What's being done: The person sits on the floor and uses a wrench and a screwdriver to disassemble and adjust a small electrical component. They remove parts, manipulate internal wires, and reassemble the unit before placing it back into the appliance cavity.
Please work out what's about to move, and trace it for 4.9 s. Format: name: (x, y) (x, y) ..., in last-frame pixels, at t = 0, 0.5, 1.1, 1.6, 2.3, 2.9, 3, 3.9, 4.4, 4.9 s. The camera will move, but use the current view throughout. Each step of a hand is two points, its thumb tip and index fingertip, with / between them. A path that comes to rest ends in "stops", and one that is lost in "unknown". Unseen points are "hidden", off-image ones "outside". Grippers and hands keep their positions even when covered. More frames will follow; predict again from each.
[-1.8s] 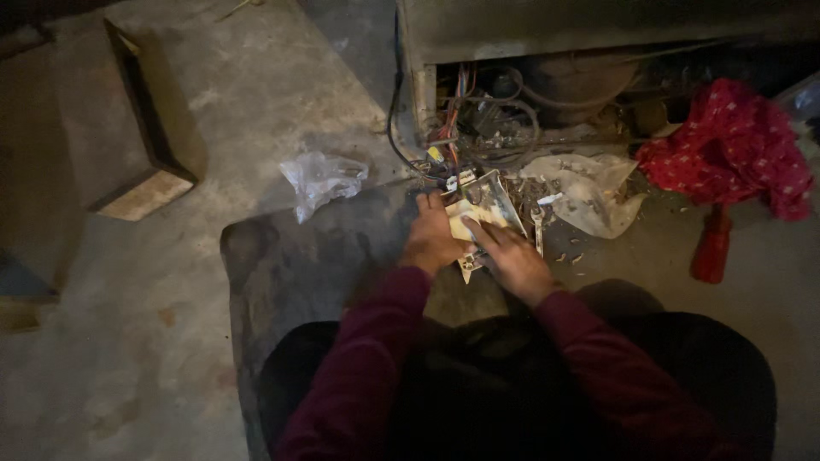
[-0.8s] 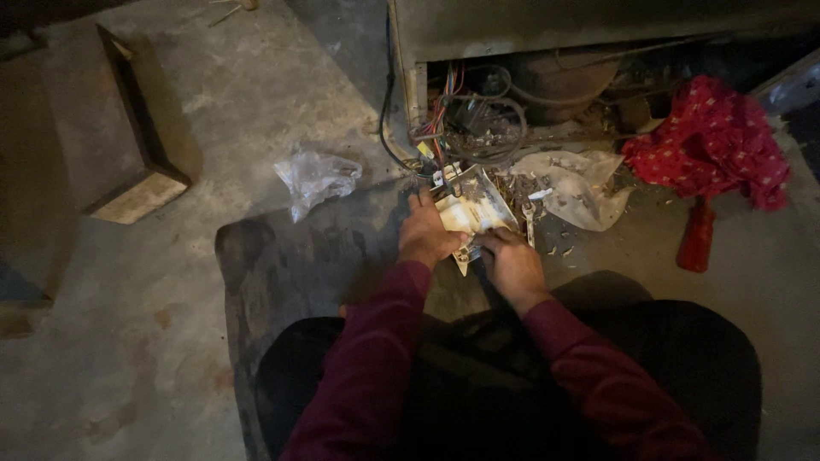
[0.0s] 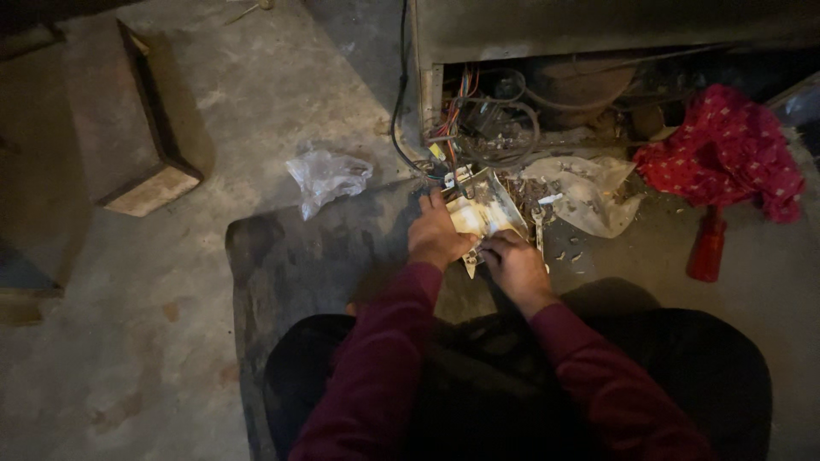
white plastic electrical housing: (482, 213) (482, 212) (451, 203) (449, 208) (458, 208) (421, 199) (425, 202) (412, 196) (431, 204) (437, 205)
steel open-ended wrench: (539, 233) (539, 233) (539, 233) (539, 233) (536, 236) (510, 209) hidden hidden hidden hidden
left hand: (475, 239)/(431, 186) (476, 238)/(434, 193) (445, 222)/(390, 179) (446, 221)/(386, 195) (462, 229)/(402, 202) (419, 218)/(367, 192) (422, 223)/(370, 196) (412, 218)/(355, 186) (430, 223)/(374, 196) (437, 224)/(375, 197)
right hand: (481, 252)/(482, 244) (487, 253)/(487, 241) (527, 249)/(525, 245) (542, 247)/(555, 246) (522, 250)/(552, 258) (501, 234)/(513, 212) (523, 234)/(562, 200) (545, 225)/(568, 218) (542, 244)/(564, 237) (569, 229)/(584, 225)

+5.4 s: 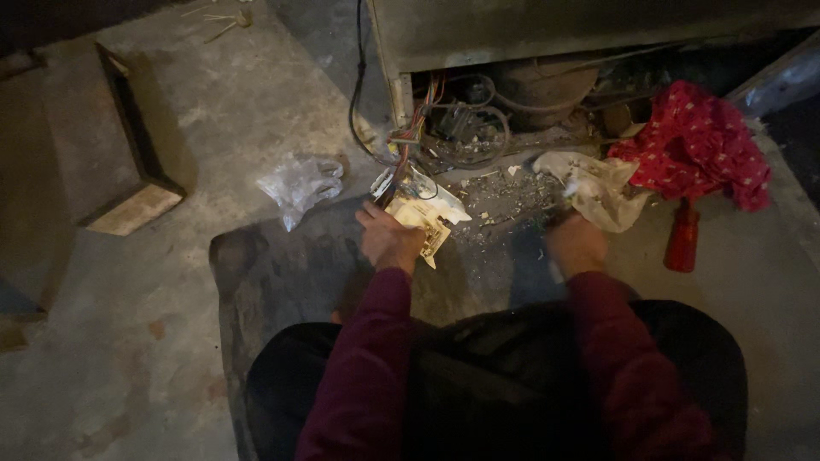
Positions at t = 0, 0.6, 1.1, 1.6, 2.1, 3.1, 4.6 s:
white plastic electrical housing: (422, 210) (413, 206) (420, 207) (422, 211) (423, 212) (423, 212) (470, 210)
steel open-ended wrench: hidden hidden (489, 241) hidden hidden (525, 209) (537, 218)
left hand: (419, 228)/(359, 201) (404, 227)/(356, 197) (413, 228)/(363, 200) (425, 232)/(368, 203) (425, 235)/(368, 204) (426, 235)/(379, 209) (482, 230)/(425, 208)
right hand: (555, 232)/(564, 234) (550, 268)/(563, 260) (503, 271)/(513, 270) (566, 239)/(581, 245) (541, 224)/(563, 231) (519, 226)/(538, 235) (537, 222)/(545, 239)

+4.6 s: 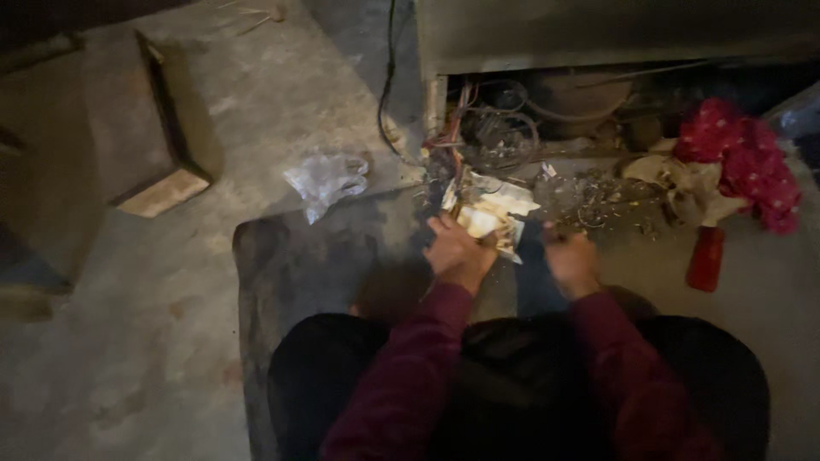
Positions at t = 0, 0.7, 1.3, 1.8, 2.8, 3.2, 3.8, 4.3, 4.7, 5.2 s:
white plastic electrical housing: (491, 210) (495, 192) stops
steel open-ended wrench: (548, 224) (494, 239) (474, 250) (443, 248) (449, 258) stops
left hand: (495, 233)/(438, 209) (369, 225)/(362, 226) (386, 244)/(385, 236) (395, 242)/(393, 239) (433, 259)/(447, 225) (432, 251)/(437, 239) (429, 239)/(438, 221) (429, 244)/(440, 221) (466, 231)/(473, 221) (468, 232)/(472, 226)
right hand: (548, 228)/(555, 245) (495, 241)/(502, 245) (476, 258)/(492, 269) (455, 263)/(469, 267) (467, 257)/(467, 228) (484, 249)/(493, 243) (506, 244)/(511, 235) (487, 241)/(492, 236) (478, 233)/(474, 224) (475, 233)/(474, 224)

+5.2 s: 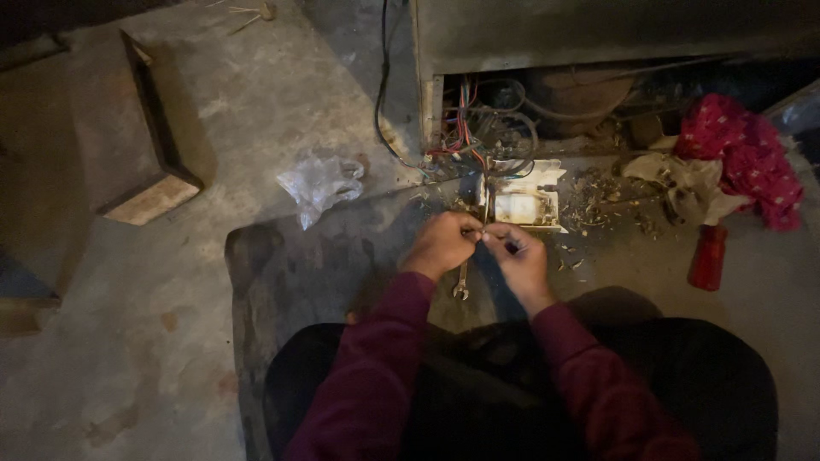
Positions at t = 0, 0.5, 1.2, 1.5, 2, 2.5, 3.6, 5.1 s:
white plastic electrical housing: (525, 196) (525, 196) (525, 196) (525, 196) (525, 196) (525, 196) (524, 197) (490, 217)
steel open-ended wrench: (463, 275) (463, 275) (463, 275) (463, 275) (463, 275) (475, 260) (504, 273) (570, 244)
left hand: (478, 237)/(482, 230) (474, 230)/(474, 228) (429, 257)/(424, 252) (430, 257)/(422, 243) (419, 247)/(418, 244) (433, 252)/(429, 244) (500, 223)/(477, 213) (480, 232)/(443, 189)
right hand: (485, 237)/(484, 229) (488, 236)/(490, 228) (528, 234)/(536, 230) (533, 230)/(542, 226) (468, 259)/(480, 250) (473, 285)/(491, 253) (498, 307)/(522, 297) (585, 230)/(590, 228)

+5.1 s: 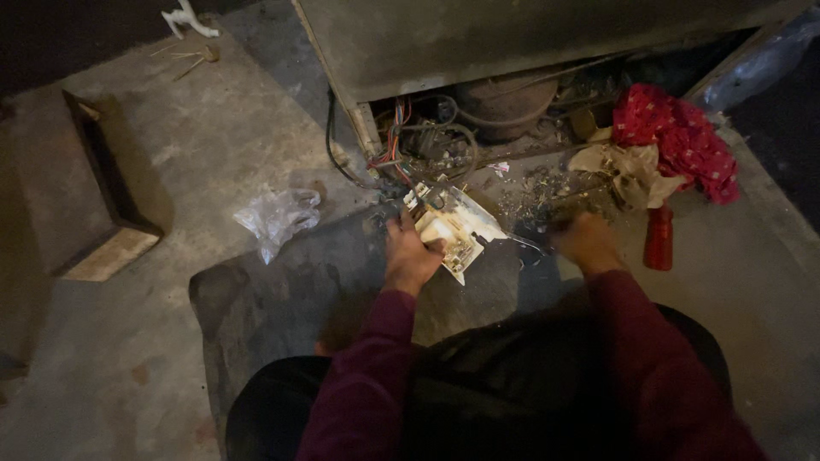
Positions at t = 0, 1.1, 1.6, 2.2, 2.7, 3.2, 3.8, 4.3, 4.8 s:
left hand: (440, 245)/(399, 207) (446, 244)/(408, 204) (444, 250)/(406, 210) (448, 249)/(410, 213) (448, 249)/(409, 213) (447, 250)/(406, 215) (451, 250)/(409, 210) (454, 251)/(408, 209) (457, 253)/(407, 210)
right hand: (547, 228)/(553, 225) (546, 213)/(538, 206) (481, 274)/(480, 268) (482, 265)/(477, 262) (475, 267)/(471, 263) (474, 267)/(470, 269) (472, 268)/(470, 268) (470, 270)/(471, 266) (469, 269)/(471, 261)

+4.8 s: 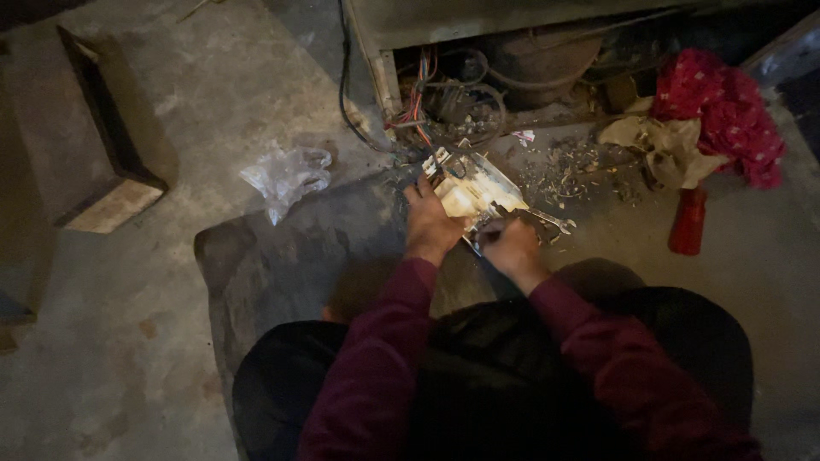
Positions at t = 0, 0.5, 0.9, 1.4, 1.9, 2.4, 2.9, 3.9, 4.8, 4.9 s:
red-handled screwdriver: (688, 219) (688, 219) (688, 219) (688, 219) (688, 219) (688, 204) (687, 190) (548, 209) (618, 219) (620, 230)
right hand: (481, 239)/(484, 231) (479, 240)/(479, 236) (480, 237)/(482, 235) (469, 249)/(471, 242) (473, 238)/(475, 230) (472, 240)/(479, 230) (648, 186)/(670, 174) (531, 220)/(550, 198) (618, 212)/(653, 183) (625, 219)/(655, 191)

